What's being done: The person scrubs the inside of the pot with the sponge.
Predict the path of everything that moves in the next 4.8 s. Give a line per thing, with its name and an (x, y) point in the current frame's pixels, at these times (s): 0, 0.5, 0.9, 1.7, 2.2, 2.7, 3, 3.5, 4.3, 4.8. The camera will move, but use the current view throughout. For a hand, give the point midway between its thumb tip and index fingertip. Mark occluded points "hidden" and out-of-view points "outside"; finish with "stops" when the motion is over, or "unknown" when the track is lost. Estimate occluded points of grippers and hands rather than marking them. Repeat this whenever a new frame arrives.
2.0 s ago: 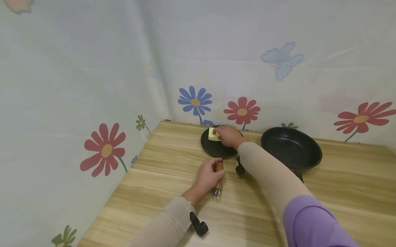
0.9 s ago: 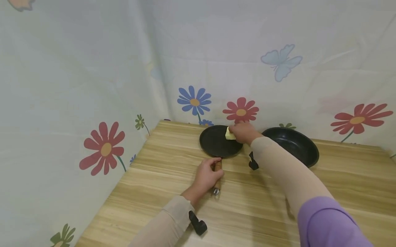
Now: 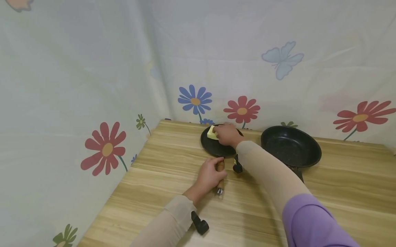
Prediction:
yellow sponge: (213, 133) (208, 138) (214, 146) (226, 134) (226, 129) (242, 123) (258, 123) (279, 127) (279, 133) (277, 136)
left hand: (219, 164) (219, 163) (219, 163) (219, 163) (219, 162) (216, 156) (219, 148) (258, 157) (296, 176) (296, 177)
right hand: (211, 134) (205, 140) (211, 147) (224, 135) (224, 130) (241, 126) (256, 126) (275, 128) (274, 132) (271, 133)

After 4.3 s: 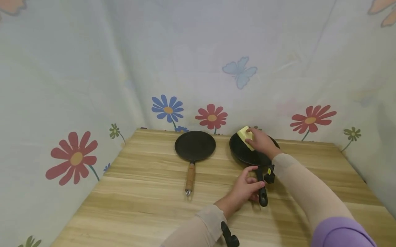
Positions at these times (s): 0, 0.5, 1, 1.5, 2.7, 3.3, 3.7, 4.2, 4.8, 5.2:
yellow sponge: (246, 137) (244, 139) (242, 140) (239, 145) (234, 143) (229, 151) (232, 154) (242, 157) (244, 158) (251, 157)
deep black frying pan with black handle: (254, 149) (254, 148) (254, 149) (252, 147) (246, 148) (243, 147) (241, 147) stops
left hand: (256, 174) (256, 175) (256, 176) (256, 175) (248, 175) (246, 173) stops
right hand: (241, 136) (239, 137) (237, 138) (233, 142) (228, 139) (223, 147) (225, 152) (234, 154) (240, 157) (248, 155)

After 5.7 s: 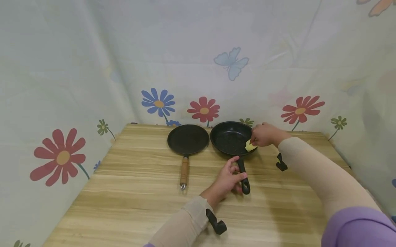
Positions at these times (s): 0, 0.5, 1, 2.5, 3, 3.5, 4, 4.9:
yellow sponge: (251, 145) (250, 139) (245, 134) (233, 129) (246, 136) (250, 148) (245, 149) (225, 144)
right hand: (247, 144) (247, 139) (241, 134) (230, 130) (244, 137) (246, 146) (239, 149) (221, 145)

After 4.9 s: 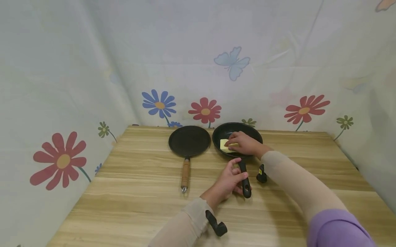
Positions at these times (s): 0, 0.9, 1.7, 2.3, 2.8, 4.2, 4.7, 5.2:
yellow sponge: (227, 145) (231, 136) (250, 141) (243, 151) (231, 144) (239, 138) (237, 149) (231, 144)
right hand: (223, 147) (227, 137) (243, 140) (237, 150) (228, 144) (236, 140) (235, 151) (228, 146)

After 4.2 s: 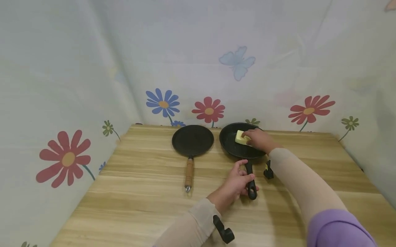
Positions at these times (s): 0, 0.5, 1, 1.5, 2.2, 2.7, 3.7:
yellow sponge: (243, 138) (240, 148) (234, 143) (239, 136) (243, 130) (252, 123) (283, 121)
left hand: (245, 166) (246, 166) (246, 166) (245, 165) (245, 162) (241, 156) (183, 132)
right hand: (239, 140) (238, 151) (231, 145) (236, 137) (239, 132) (248, 125) (277, 123)

